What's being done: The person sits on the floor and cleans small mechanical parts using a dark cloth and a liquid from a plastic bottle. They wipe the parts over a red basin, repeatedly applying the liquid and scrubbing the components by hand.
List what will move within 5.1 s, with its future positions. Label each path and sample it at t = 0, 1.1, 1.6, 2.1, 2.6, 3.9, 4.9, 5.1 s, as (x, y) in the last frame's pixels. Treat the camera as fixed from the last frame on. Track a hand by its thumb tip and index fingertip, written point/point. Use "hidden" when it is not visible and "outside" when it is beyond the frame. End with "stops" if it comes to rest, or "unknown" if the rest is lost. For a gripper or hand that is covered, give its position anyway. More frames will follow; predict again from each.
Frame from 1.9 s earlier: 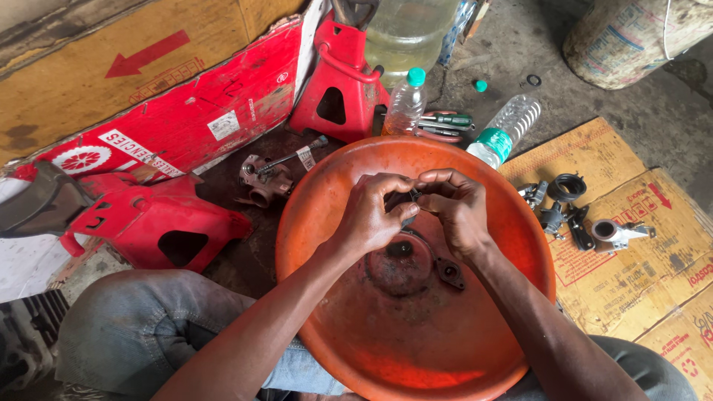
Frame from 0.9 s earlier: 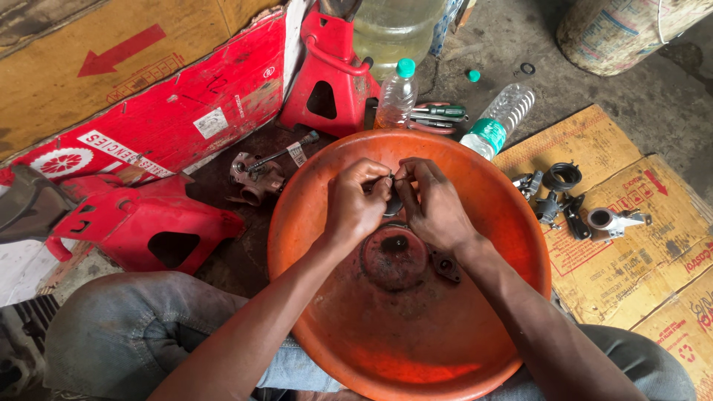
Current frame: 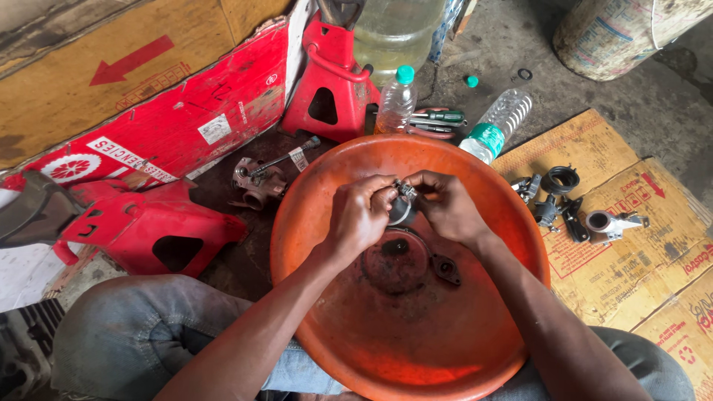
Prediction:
dark cloth rag: (401, 209) (426, 202) (420, 254) (420, 254) (418, 248) (403, 226) stops
metal hose clamp: (399, 205) (394, 205) (388, 202) (388, 203) (388, 203) (382, 206) (391, 209) (393, 210)
left hand: (389, 192)/(394, 183) (378, 183)/(388, 186) (370, 171)/(379, 188) (366, 170)/(371, 187) (367, 174)/(371, 191) (384, 185)/(382, 196) (386, 188)/(391, 200) (393, 198)/(394, 198)
right hand: (410, 196)/(401, 185) (433, 179)/(427, 183) (410, 200)/(413, 197) (416, 213)/(413, 207) (411, 226)/(405, 225) (396, 197)/(398, 193) (410, 197)/(407, 181) (412, 200)/(415, 176)

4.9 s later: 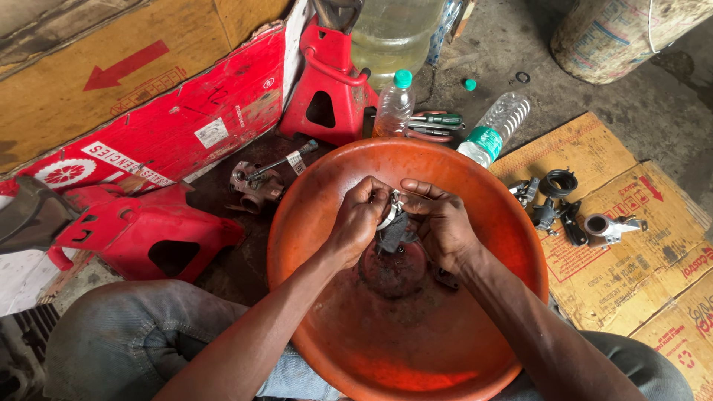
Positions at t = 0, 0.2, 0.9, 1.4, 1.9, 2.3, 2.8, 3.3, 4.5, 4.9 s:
left hand: (384, 191)/(389, 202) (391, 200)/(392, 200) (387, 199)/(386, 198) (393, 207)/(392, 208) (396, 203)/(393, 203) (389, 195)/(387, 195) (386, 188)/(393, 189) (388, 196)/(395, 192) (390, 192)/(395, 193) (381, 186)/(391, 193)
right hand: (408, 199)/(405, 183) (410, 202)/(413, 178) (403, 201)/(399, 174) (413, 199)/(420, 168) (410, 202)/(413, 173) (411, 200)/(415, 176) (406, 196)/(414, 171) (404, 196)/(412, 168) (408, 190)/(413, 164) (407, 193)/(424, 159)

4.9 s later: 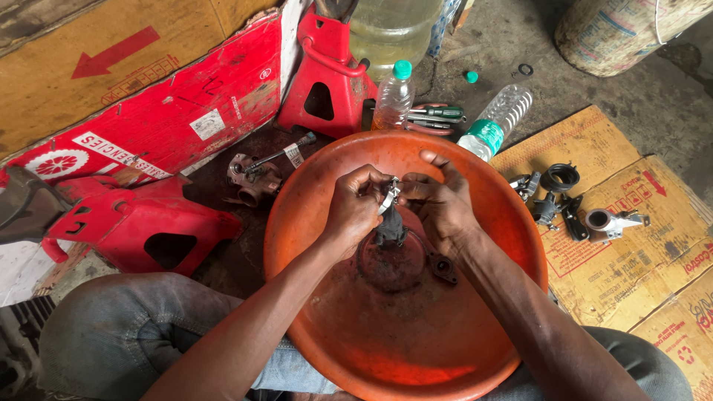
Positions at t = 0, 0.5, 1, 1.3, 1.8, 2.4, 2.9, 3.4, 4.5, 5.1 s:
dark cloth rag: (390, 226) (391, 227) (392, 233) (392, 227) (393, 230) (392, 229) (393, 228) (390, 232) (394, 234) (401, 216)
metal hose clamp: (389, 196) (394, 200) (395, 201) (392, 204) (394, 207) (395, 208) (394, 208) (391, 211) (398, 209) (401, 214)
left hand: (382, 183)/(392, 190) (385, 189)/(391, 187) (389, 192)/(394, 192) (383, 192)/(389, 193) (385, 198)/(392, 193) (377, 192)/(389, 193) (378, 191)/(389, 189) (373, 193)/(386, 193) (374, 202)/(390, 193) (380, 206)/(393, 199)
right hand: (408, 190)/(426, 156) (409, 194)/(439, 148) (408, 193)/(402, 186) (413, 187)/(404, 189) (407, 194)/(409, 184) (411, 198)/(410, 177) (412, 200)/(417, 176) (407, 199)/(403, 200) (409, 204)/(401, 198) (414, 195)/(428, 193)

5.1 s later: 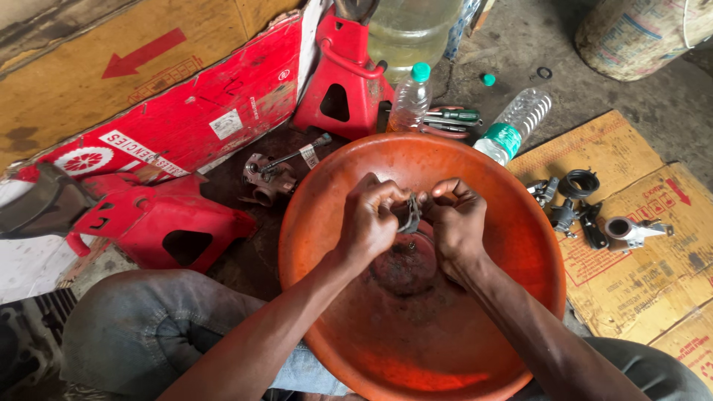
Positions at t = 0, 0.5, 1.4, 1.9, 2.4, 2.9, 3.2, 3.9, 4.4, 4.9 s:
dark cloth rag: (408, 216) (402, 228) (409, 227) (406, 227) (414, 208) (414, 211) (409, 204) (410, 211) (410, 205) (416, 197)
left hand: (387, 206)/(400, 200) (378, 213)/(392, 197) (379, 203)/(392, 193) (381, 205)/(397, 191) (406, 195)/(418, 196) (397, 193)/(407, 185) (402, 193)/(409, 187) (413, 193)/(422, 192) (414, 194)/(425, 191) (402, 189)/(414, 188)
right hand: (421, 195)/(436, 194) (419, 204)/(424, 188) (419, 195)/(428, 178) (419, 197)/(424, 179) (422, 193)/(425, 161) (417, 198)/(443, 148) (411, 199)/(437, 171) (418, 200)/(440, 172) (419, 201)/(444, 172) (414, 201)/(459, 171)

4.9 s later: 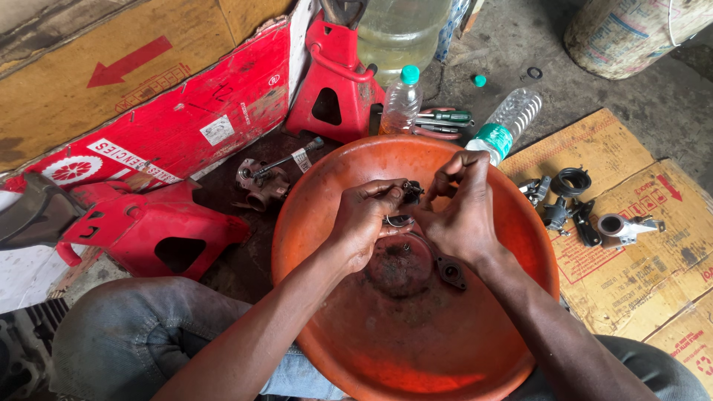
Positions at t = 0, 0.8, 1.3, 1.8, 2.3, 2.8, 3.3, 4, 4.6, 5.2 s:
dark cloth rag: (411, 197) (407, 202) (405, 211) (431, 209) (469, 225) (443, 239) (433, 192) (431, 190) hidden hidden
metal hose clamp: (398, 215) (399, 216) (396, 210) (393, 204) (399, 202) (392, 198) (402, 205) (392, 212) stops
metal hose clamp: hidden hidden hidden (383, 193) (381, 196) (380, 198) (387, 206) (417, 212) (435, 216) (446, 242)
left hand: (398, 189)/(409, 188) (399, 189)/(411, 187) (398, 187)/(400, 195) (379, 171)/(384, 179) (394, 178)/(397, 177) (378, 183)/(387, 179) (396, 185)/(395, 199) (410, 184)/(418, 192) (433, 185)/(451, 187) (454, 202)/(452, 216)
right hand: (409, 201)/(453, 171) (411, 193)/(429, 184) (422, 197)/(424, 180) (451, 197)/(436, 187) (470, 219)/(458, 207) (448, 246)/(443, 242) (429, 189)/(418, 187) (421, 153)/(408, 175) (434, 130)/(443, 166) (445, 128)/(449, 166)

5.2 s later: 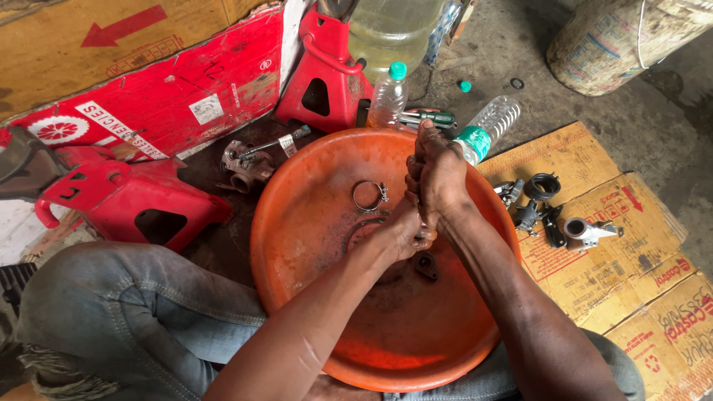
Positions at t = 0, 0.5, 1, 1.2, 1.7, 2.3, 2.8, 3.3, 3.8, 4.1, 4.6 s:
metal hose clamp: (369, 195) (369, 195) (369, 195) (369, 195) (369, 195) (369, 195) (369, 195) (376, 183) (371, 207) (375, 214) (376, 245)
metal hose clamp: (423, 234) (412, 207) (396, 202) (398, 206) (401, 197) (404, 187) (361, 177) (358, 173) (359, 185) (365, 208) (364, 209)
green-capped plastic bottle of amber liquid: (388, 99) (388, 99) (388, 99) (388, 99) (388, 99) (388, 99) (388, 99) (388, 97) (440, 95) (485, 150) (486, 147)
left hand: (434, 195)/(431, 209) (425, 184)/(429, 192) (401, 168)/(402, 180) (404, 169)/(400, 183) (434, 179)/(440, 185) (421, 193)/(415, 201) (376, 178)/(355, 160) (380, 202)/(376, 183) (358, 201)/(360, 188) (374, 211)/(380, 200) (373, 183)/(382, 200)
right hand: (427, 119)/(428, 155) (454, 111)/(449, 151) (410, 139)/(397, 150) (420, 126)/(419, 163) (444, 122)/(441, 154) (446, 124)/(438, 148) (417, 216)/(418, 212) (432, 73)/(389, 86) (456, 91)/(433, 102) (456, 172)/(451, 155) (461, 185)/(489, 133)

